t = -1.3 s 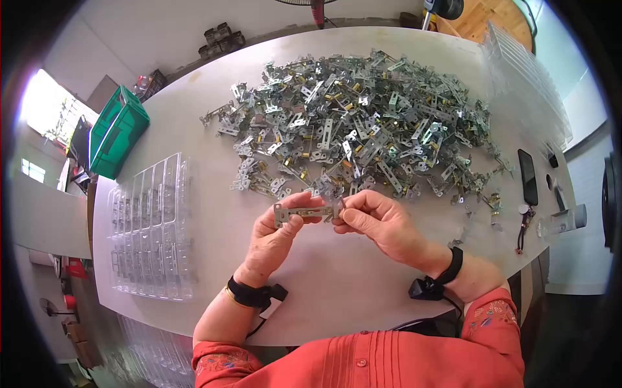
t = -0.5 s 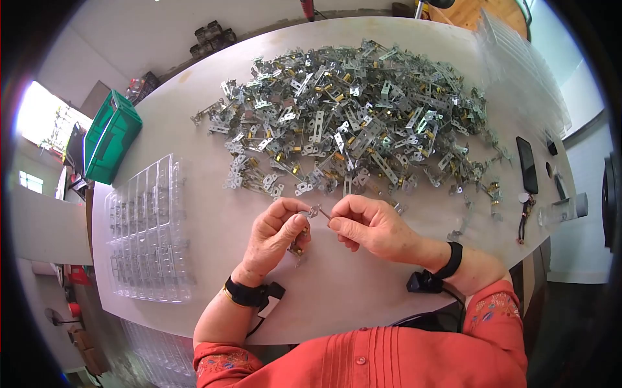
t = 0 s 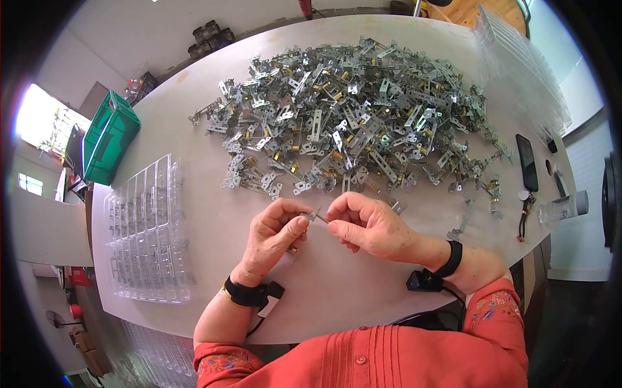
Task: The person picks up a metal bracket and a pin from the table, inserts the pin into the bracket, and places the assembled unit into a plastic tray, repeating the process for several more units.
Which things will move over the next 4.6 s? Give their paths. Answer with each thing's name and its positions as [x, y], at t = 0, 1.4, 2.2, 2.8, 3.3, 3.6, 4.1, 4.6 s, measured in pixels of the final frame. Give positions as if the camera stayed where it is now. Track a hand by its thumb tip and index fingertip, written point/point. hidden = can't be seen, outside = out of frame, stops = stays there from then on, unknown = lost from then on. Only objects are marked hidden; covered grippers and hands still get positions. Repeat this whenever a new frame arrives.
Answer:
slotted metal bracket: [300, 231] [296, 232] [300, 234] [323, 242] [321, 249] [317, 231] [320, 219] [323, 210]
thin metal pin: [323, 219] [330, 203] [324, 218] [321, 222] [329, 211] [325, 210] [338, 193] [346, 180]
left hand: [304, 218]/[308, 212] [298, 218]/[305, 214] [305, 225]/[307, 217] [323, 246]/[320, 234] [325, 249]/[324, 240] [323, 236]/[319, 224] [305, 223]/[315, 214] [307, 228]/[318, 205]
right hand: [332, 226]/[332, 224] [338, 212]/[336, 218] [334, 224]/[335, 227] [334, 226]/[327, 225] [334, 220]/[335, 212] [332, 220]/[330, 221] [344, 200]/[341, 200] [352, 188]/[347, 188]

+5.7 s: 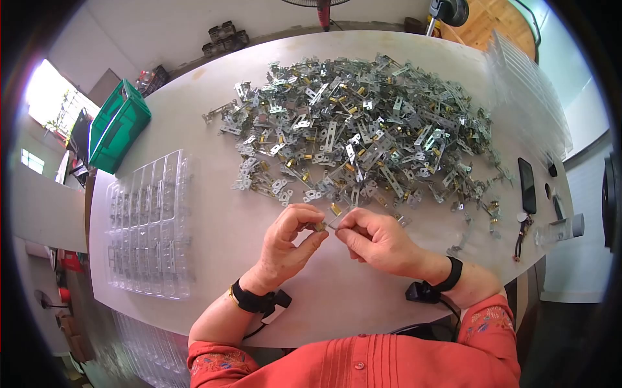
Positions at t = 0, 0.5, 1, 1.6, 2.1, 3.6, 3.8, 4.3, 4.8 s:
slotted metal bracket: [315, 226] [318, 219] [260, 189] [223, 218] [223, 218] [159, 185] [163, 182] [164, 180] [167, 187]
left hand: [323, 236]/[321, 218] [318, 231]/[314, 215] [265, 194]/[261, 185] [223, 224]/[226, 226] [232, 230]/[226, 236] [159, 192]/[159, 190] [165, 193]/[165, 190] [169, 192]/[166, 192] [248, 176]/[243, 170]

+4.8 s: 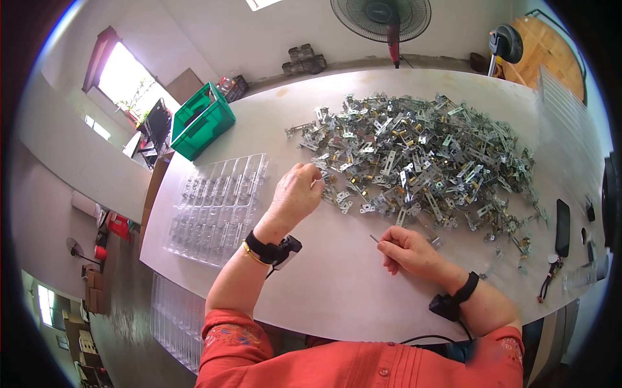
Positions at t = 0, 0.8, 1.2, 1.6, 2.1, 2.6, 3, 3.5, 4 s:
slotted metal bracket: [334, 195] [334, 195] [334, 195] [335, 196] [352, 196] [346, 190] [350, 190] [353, 190] [355, 184]
left hand: [319, 182]/[316, 177] [311, 195]/[311, 185] [339, 211]/[330, 201] [340, 213]/[333, 210] [344, 194]/[338, 197] [327, 181]/[327, 188] [329, 177]/[329, 183] [330, 176]/[332, 182] [331, 169]/[334, 176]
right hand: [382, 244]/[382, 250] [382, 244]/[382, 249] [381, 244]/[382, 250] [382, 243]/[382, 250] [382, 243]/[382, 249] [381, 245]/[381, 250] [382, 244]/[382, 249] [381, 246]/[380, 249] [335, 305]/[336, 308]

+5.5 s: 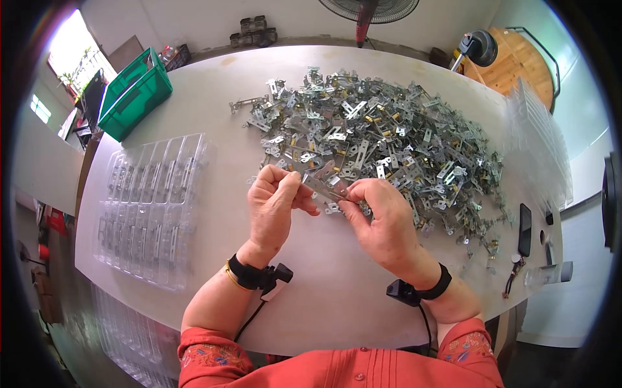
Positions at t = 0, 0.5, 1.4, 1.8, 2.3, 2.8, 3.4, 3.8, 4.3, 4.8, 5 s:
thin metal pin: [339, 196] [342, 197] [333, 197] [323, 187] [322, 183] [323, 185] [344, 159] [318, 178] [316, 194] [319, 201] [322, 201]
slotted metal bracket: [320, 188] [324, 188] [310, 192] [307, 191] [311, 195] [313, 202] [308, 196] [311, 193] [315, 202] [317, 198] [320, 199]
left hand: [293, 173]/[293, 181] [296, 175]/[293, 183] [283, 173]/[282, 183] [285, 171]/[286, 179] [294, 177]/[291, 185] [297, 178]/[294, 186] [284, 168]/[282, 177] [289, 171]/[289, 180] [299, 176]/[298, 182] [313, 185]/[312, 190] [315, 185]/[315, 190]
right hand: [347, 203]/[356, 198] [350, 204]/[355, 202] [341, 208]/[352, 206] [329, 188]/[338, 188] [328, 185]/[334, 184] [327, 186]/[335, 186] [351, 154]/[358, 157] [323, 185]/[329, 184] [324, 201]/[330, 197] [327, 209]/[334, 202] [331, 209]/[337, 201]

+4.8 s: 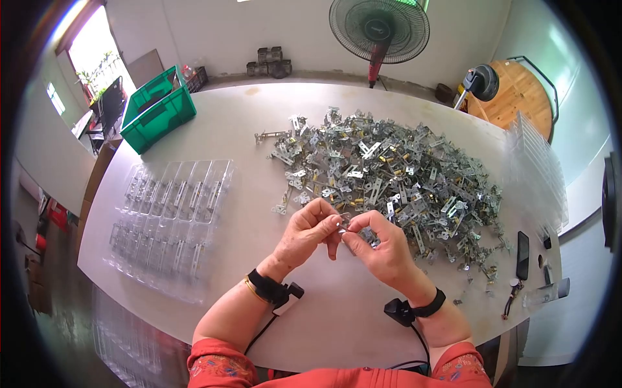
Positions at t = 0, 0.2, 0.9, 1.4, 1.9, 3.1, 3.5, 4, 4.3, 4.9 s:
thin metal pin: [342, 229] [344, 229] [356, 217] [360, 214] [355, 221] [368, 210] [357, 217] [359, 222] stops
slotted metal bracket: [340, 227] [343, 227] [349, 225] [338, 232] [331, 239] [330, 242] [328, 235] [340, 235] [351, 234] [351, 249]
left hand: [337, 216]/[335, 220] [339, 216]/[338, 220] [356, 236]/[351, 218] [337, 213]/[347, 212] [340, 215]/[343, 214] [341, 219]/[345, 217] [335, 214]/[339, 213] [346, 226]/[348, 223] [350, 229]/[346, 223] [359, 242]/[350, 238]
right hand: [349, 236]/[355, 230] [351, 237]/[357, 229] [359, 226]/[366, 222] [368, 220]/[367, 224] [362, 224]/[364, 227] [375, 213]/[374, 215] [365, 223]/[365, 224] [366, 225]/[368, 223] [368, 227]/[360, 226] [375, 216]/[372, 222]

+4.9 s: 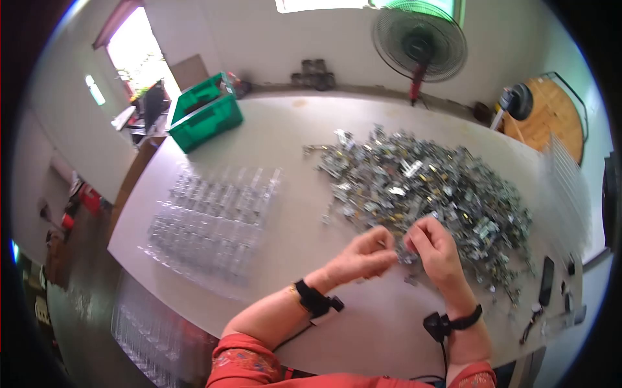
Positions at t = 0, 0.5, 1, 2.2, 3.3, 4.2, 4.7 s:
thin metal pin: [396, 235] [395, 234] [410, 222] [395, 233] [399, 235] [399, 236] [396, 239]
slotted metal bracket: [389, 260] [377, 251] [390, 225] [382, 231] [387, 245] [383, 238] [393, 248]
left hand: [397, 254]/[389, 250] [376, 227]/[382, 235] [382, 229]/[390, 209] [384, 232]/[382, 239] [394, 252]/[389, 251] [386, 240]/[383, 245] [394, 252]/[390, 253]
right hand: [413, 231]/[410, 236] [402, 245]/[402, 242] [420, 220]/[413, 226] [403, 238]/[403, 243] [405, 238]/[407, 233] [407, 238]/[408, 240] [407, 241]/[397, 239]

